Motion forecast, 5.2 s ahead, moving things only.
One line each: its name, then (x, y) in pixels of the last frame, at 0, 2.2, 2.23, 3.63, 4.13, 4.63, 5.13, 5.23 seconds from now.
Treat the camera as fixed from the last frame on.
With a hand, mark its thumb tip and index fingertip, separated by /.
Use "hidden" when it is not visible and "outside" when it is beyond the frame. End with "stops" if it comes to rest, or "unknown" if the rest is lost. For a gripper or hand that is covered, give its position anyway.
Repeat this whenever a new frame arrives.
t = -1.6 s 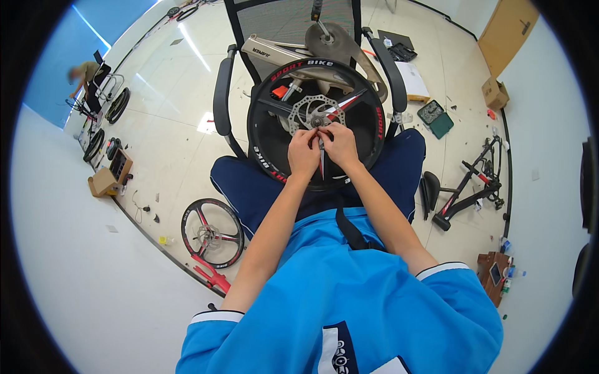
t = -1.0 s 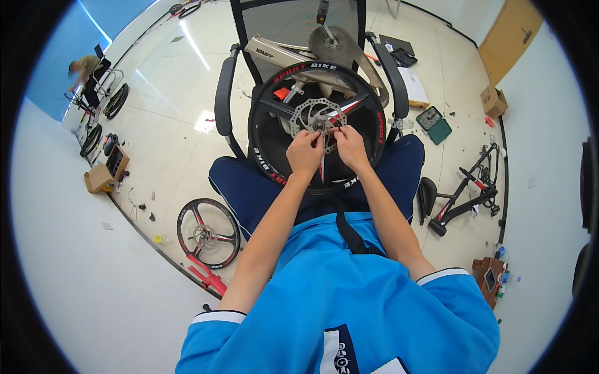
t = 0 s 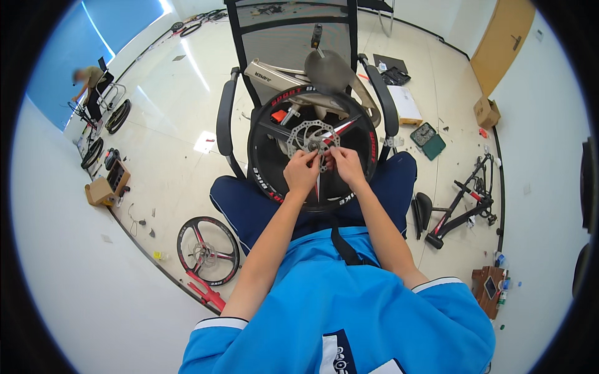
right hand: (331, 147)/(324, 155) (336, 168)/(330, 167) (336, 168)/(331, 167) (331, 156)/(330, 156) (332, 161)/(332, 160) stops

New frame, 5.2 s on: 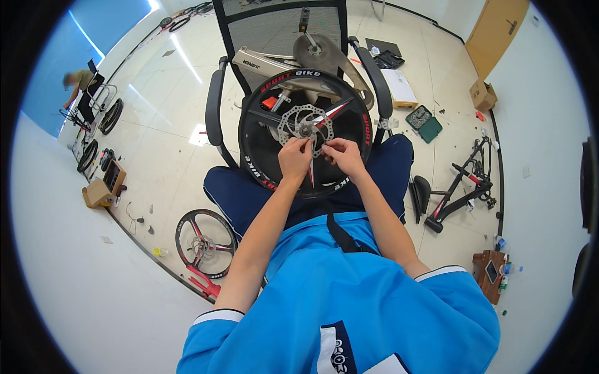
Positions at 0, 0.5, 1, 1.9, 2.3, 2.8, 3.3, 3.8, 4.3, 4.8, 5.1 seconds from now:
small black hex key: (323, 140) (312, 137) (308, 137) hidden hidden (303, 133) hidden hidden hidden hidden hidden
left hand: (311, 140)/(308, 140) (310, 142)/(307, 138) (310, 143)/(307, 137) (318, 129)/(306, 135) (307, 133)/(300, 138) (295, 136)/(300, 131) (305, 138)/(308, 129) (314, 140)/(315, 134) (309, 133)/(308, 128) (304, 140)/(314, 132) (312, 138)/(307, 132)
right hand: (323, 147)/(323, 147) (315, 135)/(314, 135) (311, 139)/(311, 138) (307, 139)/(309, 137) (304, 137)/(309, 137) (304, 139)/(307, 136) (305, 139)/(312, 138) (308, 141)/(310, 135) stops

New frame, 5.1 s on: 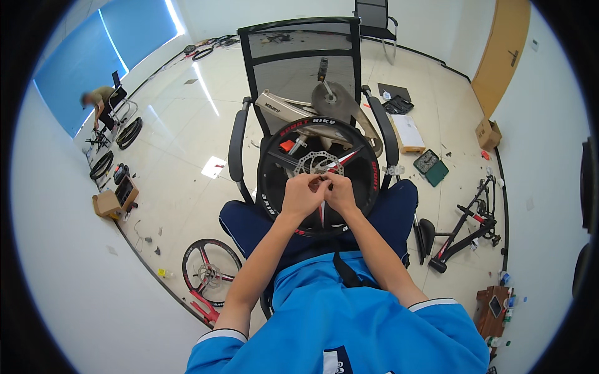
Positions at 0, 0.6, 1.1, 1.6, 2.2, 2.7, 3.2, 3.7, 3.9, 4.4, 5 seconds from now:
small black hex key: hidden hidden (320, 174) (329, 186) (324, 192) (329, 187) (327, 176) (330, 184) (329, 195) (321, 196) (317, 194)
left hand: (325, 183)/(321, 177) (317, 179)/(317, 179) (317, 172)/(321, 168) (320, 188)/(320, 183) (319, 187)/(321, 183) (320, 185)/(321, 183) (321, 185)/(320, 185) (324, 190)/(322, 188) (320, 192)/(320, 187) (319, 184)/(320, 181) (316, 185)/(320, 181)
right hand: (321, 183)/(321, 177) (317, 179)/(320, 177) (320, 176)/(322, 173) (337, 192)/(337, 188) (329, 198)/(330, 199) (334, 192)/(333, 189) (337, 176)/(338, 168) (340, 186)/(341, 180) (334, 203)/(338, 202) (316, 204)/(316, 211) (310, 201)/(306, 209)

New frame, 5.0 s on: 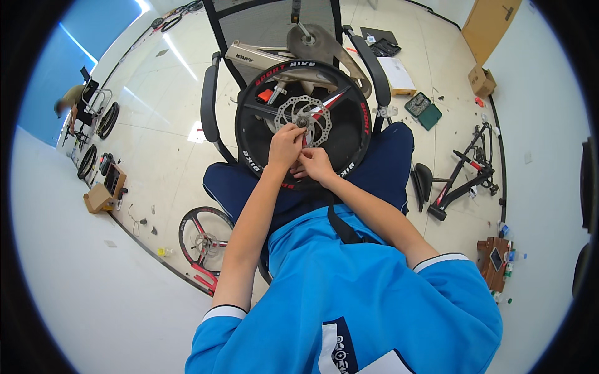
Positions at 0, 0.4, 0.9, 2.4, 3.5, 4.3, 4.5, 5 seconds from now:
small black hex key: (303, 143) (302, 142) hidden (348, 157) (343, 162) (341, 167) (341, 168) (341, 172)
right hand: (296, 152)/(293, 161) (293, 149)/(289, 159) (331, 134)/(335, 140) (349, 143)/(347, 150) (346, 147)/(344, 153) stops

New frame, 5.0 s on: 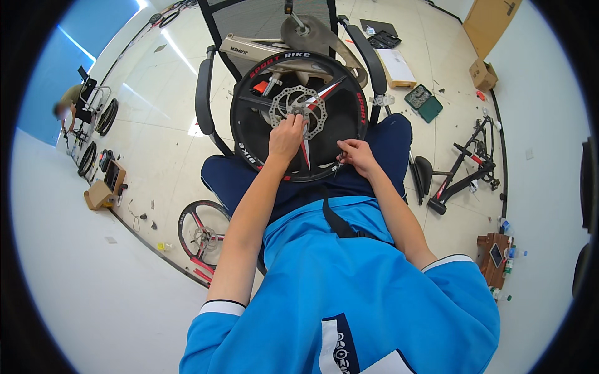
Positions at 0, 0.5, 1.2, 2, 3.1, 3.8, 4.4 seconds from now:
small black hex key: (338, 165) (338, 165) (348, 150) hidden (350, 174) (349, 173) (344, 172)
small brake rotor bolt: hidden hidden hidden hidden (300, 131) (305, 118) (306, 118)
left hand: (307, 122)/(299, 123) (272, 131)/(268, 138) (273, 131)/(278, 134) (317, 154)/(301, 150) (298, 135)/(294, 131) (306, 120)/(303, 117) (306, 121)/(303, 116)
right hand: (339, 142)/(338, 147) (338, 142)/(337, 148) (337, 113)/(335, 124) (315, 119)/(316, 128) (329, 142)/(329, 149) (328, 144)/(328, 150) (333, 154)/(333, 156)

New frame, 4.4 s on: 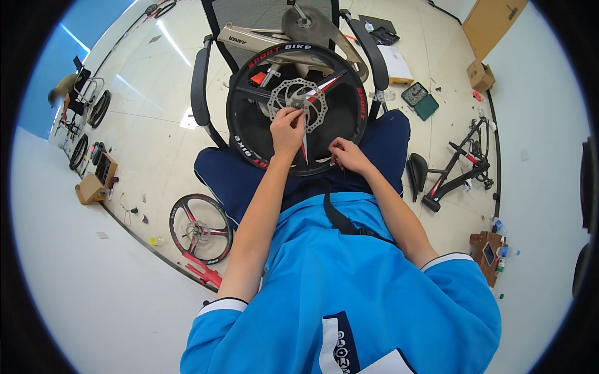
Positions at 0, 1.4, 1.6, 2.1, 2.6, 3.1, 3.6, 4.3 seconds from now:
small black hex key: (341, 166) (350, 171) (350, 171) (350, 171) (349, 167) (350, 158) (350, 148) (305, 112)
right hand: (330, 149)/(330, 150) (361, 166)/(359, 163) (362, 166)/(363, 163) (366, 167)/(365, 165) (356, 166)/(354, 162) (354, 163)/(352, 159) (350, 143)/(351, 148) (309, 110)/(308, 108)

